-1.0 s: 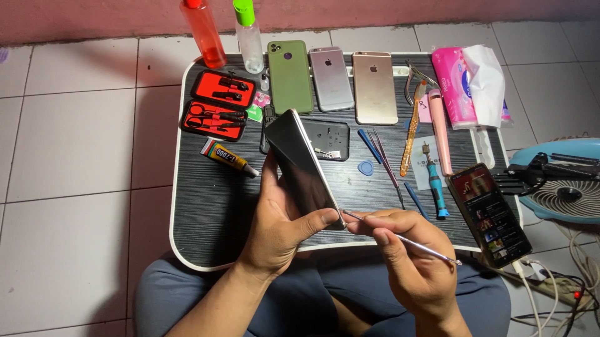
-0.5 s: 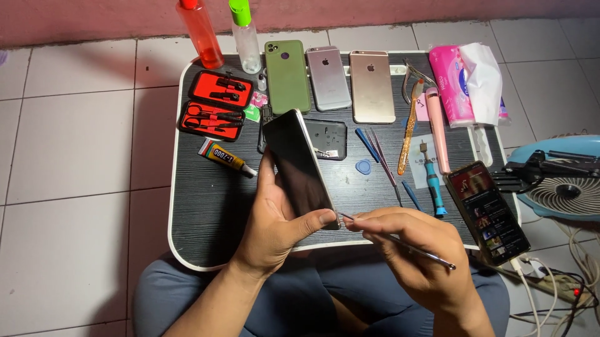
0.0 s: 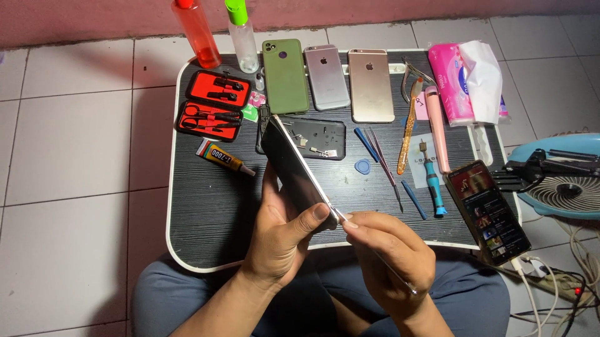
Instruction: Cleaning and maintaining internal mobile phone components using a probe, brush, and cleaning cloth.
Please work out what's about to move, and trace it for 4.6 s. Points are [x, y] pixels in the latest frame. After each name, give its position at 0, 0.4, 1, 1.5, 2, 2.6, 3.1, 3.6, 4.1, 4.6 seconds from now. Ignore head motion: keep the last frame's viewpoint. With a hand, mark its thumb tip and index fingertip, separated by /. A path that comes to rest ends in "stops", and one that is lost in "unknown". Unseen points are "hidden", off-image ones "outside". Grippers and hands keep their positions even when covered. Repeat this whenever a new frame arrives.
rose gold Xiaomi smartphone: [300, 171] [299, 172] [299, 171] [285, 164] [297, 171] [310, 178] [312, 180] [296, 169] stops
thin silver metal probe: [378, 254] [388, 251] [398, 247] [373, 221] [354, 222] [349, 229] [350, 228] [343, 219] stops
left hand: [326, 207]/[294, 148] [328, 211]/[290, 148] [330, 216]/[282, 144] [328, 211]/[252, 137] [341, 224]/[262, 141] [337, 233]/[281, 143] [342, 230]/[284, 147] [334, 217]/[268, 147] [345, 224]/[267, 142] [339, 224]/[266, 141]
right hand: [352, 235]/[349, 228] [365, 238]/[359, 229] [374, 240]/[362, 227] [372, 223]/[362, 230] [358, 220]/[362, 221] [359, 217]/[362, 223] [358, 220]/[357, 219] [348, 217]/[344, 210] [351, 217]/[350, 213] [351, 218]/[348, 212]

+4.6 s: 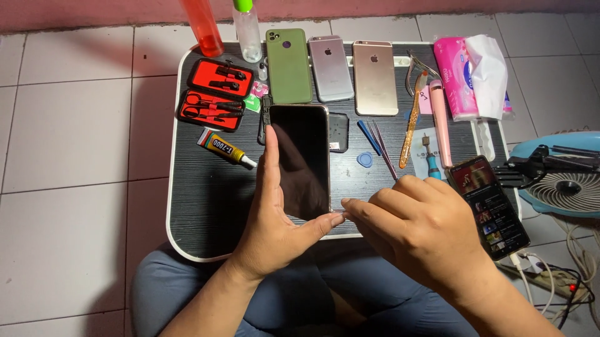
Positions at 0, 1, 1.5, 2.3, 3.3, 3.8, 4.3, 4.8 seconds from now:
rose gold Xiaomi smartphone: [301, 162] [297, 162] [290, 157] [269, 199] [265, 223] [284, 251] [288, 257] [287, 229]
thin silver metal probe: [344, 212] [330, 203] [333, 209] [339, 217] [335, 221] [337, 225] [340, 230] [374, 244]
left hand: [341, 215]/[268, 130] [324, 207]/[268, 140] [338, 213]/[256, 137] [305, 209]/[265, 184] [314, 225]/[263, 198] [342, 241]/[274, 235] [288, 246]/[281, 232] [311, 255]/[286, 202]
right hand: [353, 210]/[350, 204] [341, 201]/[331, 196] [371, 209]/[368, 197] [336, 230]/[343, 219] [331, 238]/[341, 235] [339, 236]/[346, 245] [342, 243]/[349, 241] [375, 249]/[375, 249]

